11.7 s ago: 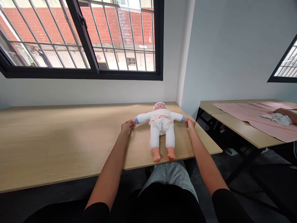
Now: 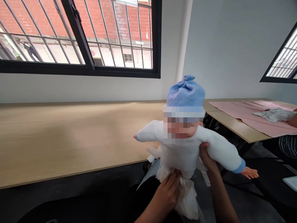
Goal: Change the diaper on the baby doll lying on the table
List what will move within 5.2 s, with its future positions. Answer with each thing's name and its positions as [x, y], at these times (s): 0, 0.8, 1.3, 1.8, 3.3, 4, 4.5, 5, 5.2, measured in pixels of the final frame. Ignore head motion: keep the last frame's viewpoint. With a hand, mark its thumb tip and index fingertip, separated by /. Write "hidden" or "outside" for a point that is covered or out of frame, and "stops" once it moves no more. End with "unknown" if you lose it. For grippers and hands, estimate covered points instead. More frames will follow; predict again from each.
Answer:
white printed diaper: [183, 189] hidden hidden [176, 179] [164, 174] [162, 177] stops

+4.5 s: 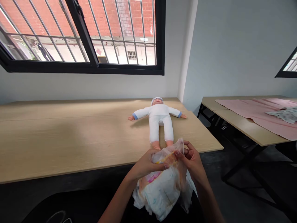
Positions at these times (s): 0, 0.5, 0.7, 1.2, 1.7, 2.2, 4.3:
white printed diaper: [163, 181] [162, 181] [162, 179] [172, 168] [170, 155] [250, 118] [162, 143]
left hand: [171, 165]/[168, 163] [169, 158]/[169, 159] [169, 158]/[168, 157] [158, 143]/[156, 136] [155, 137]/[160, 138] [154, 134]/[162, 137] [162, 89]/[168, 98]
right hand: [176, 151]/[177, 144] [174, 155]/[177, 142] [176, 153]/[179, 142] [185, 154]/[180, 151] [182, 138]/[176, 137] [274, 99]/[280, 93] [158, 135]/[157, 127]

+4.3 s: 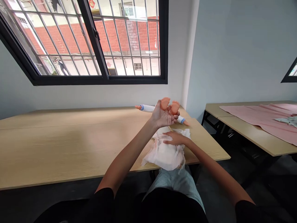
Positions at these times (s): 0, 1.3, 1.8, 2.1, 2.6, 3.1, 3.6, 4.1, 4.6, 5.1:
white printed diaper: [166, 151] hidden [163, 142] [163, 140] [162, 140] [162, 139] [162, 141] [162, 142] stops
left hand: [166, 99]/[171, 107] [160, 130]/[171, 136] [161, 144]/[168, 149] [160, 146]/[167, 151] [160, 145]/[166, 149] [160, 141]/[167, 145] [158, 148]/[168, 149] [159, 167]/[166, 160] [158, 125]/[159, 123] [158, 121]/[159, 123]

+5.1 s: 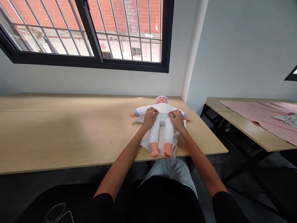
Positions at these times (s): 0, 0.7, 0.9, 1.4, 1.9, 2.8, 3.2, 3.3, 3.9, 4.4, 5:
left hand: [157, 112]/[158, 114] [159, 114]/[160, 116] [158, 115]/[160, 116] [160, 117]/[161, 117] [160, 118]/[161, 118] [151, 112]/[153, 114] [148, 108]/[150, 115] [148, 108]/[151, 114] [148, 107]/[150, 115] [147, 108]/[150, 117] [146, 109]/[149, 117]
right hand: [169, 114]/[168, 114] [164, 115]/[163, 115] [165, 115]/[164, 116] [164, 117]/[164, 117] [168, 117]/[165, 118] [173, 115]/[169, 114] [175, 114]/[171, 115] [175, 113]/[171, 114] [175, 110]/[171, 118] stops

